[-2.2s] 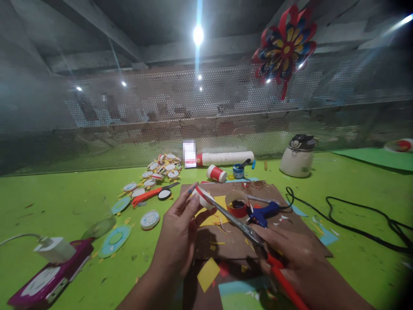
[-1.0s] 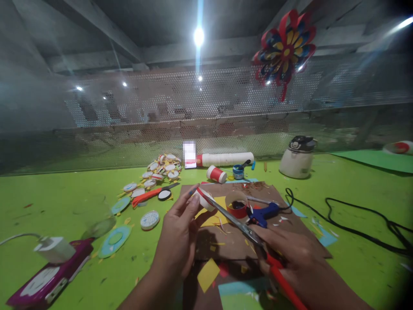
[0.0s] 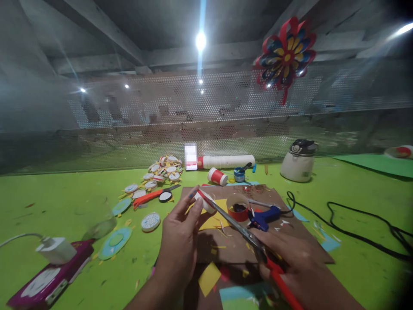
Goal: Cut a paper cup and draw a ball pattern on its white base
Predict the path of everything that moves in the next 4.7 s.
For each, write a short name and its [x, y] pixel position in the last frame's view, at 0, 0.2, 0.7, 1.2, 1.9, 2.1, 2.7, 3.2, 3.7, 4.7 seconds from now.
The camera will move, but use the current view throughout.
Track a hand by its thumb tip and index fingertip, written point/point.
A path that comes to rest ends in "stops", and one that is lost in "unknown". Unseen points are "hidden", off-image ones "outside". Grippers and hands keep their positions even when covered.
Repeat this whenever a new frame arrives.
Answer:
left hand: [208, 196]/[203, 186] [208, 197]/[202, 186] [207, 197]/[203, 187] [203, 195]/[204, 191] [207, 198]/[208, 196] [207, 197]/[207, 195] [209, 199]/[208, 193] [208, 199]/[205, 192] [208, 199]/[206, 194] [208, 199]/[203, 190]

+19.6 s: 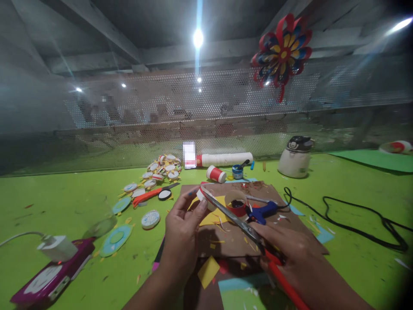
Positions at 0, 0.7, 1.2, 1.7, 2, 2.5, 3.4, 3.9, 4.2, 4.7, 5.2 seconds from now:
red and white paper cup base: [206, 197] [206, 198] [207, 196] [195, 196] [192, 194] [194, 192] [211, 227] [223, 251] [230, 254] [225, 253] [225, 252]
large scissors with red and yellow handles: [256, 238] [256, 237] [261, 228] [263, 243] [275, 245] [287, 244] [275, 234] [290, 241] stops
white marker pen: [257, 200] [257, 200] [257, 200] [257, 200] [257, 200] [257, 200] [257, 200] [257, 200] [257, 200] [257, 200] [262, 192]
left hand: [208, 198]/[203, 189] [209, 200]/[203, 189] [212, 203]/[196, 185] [188, 190]/[193, 186] [187, 187]/[192, 180] [188, 182]/[194, 181] [205, 188]/[198, 181] [231, 267]/[228, 235] [236, 271]/[240, 244] [231, 267]/[234, 248] [226, 272]/[235, 236]
right hand: [265, 249]/[243, 228] [263, 249]/[243, 230] [268, 238]/[251, 220] [273, 248]/[260, 251] [301, 259]/[271, 248] [313, 266]/[277, 236] [290, 251]/[270, 226] [309, 254]/[280, 232] [302, 242]/[281, 227] [258, 185]/[258, 179] [236, 182]/[235, 176]

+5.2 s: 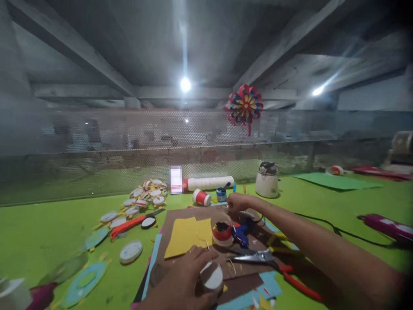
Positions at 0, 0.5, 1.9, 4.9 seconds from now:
red and white paper cup base: [211, 276] [212, 278] [213, 275] [212, 267]
white marker pen: [240, 210] [242, 196] [248, 225] hidden
left hand: [213, 299]/[220, 258] [214, 297]/[220, 261] [212, 305]/[216, 264] [175, 303]/[191, 278]
right hand: [220, 204]/[219, 199] [243, 199]/[240, 195] [241, 224]/[238, 234] unknown

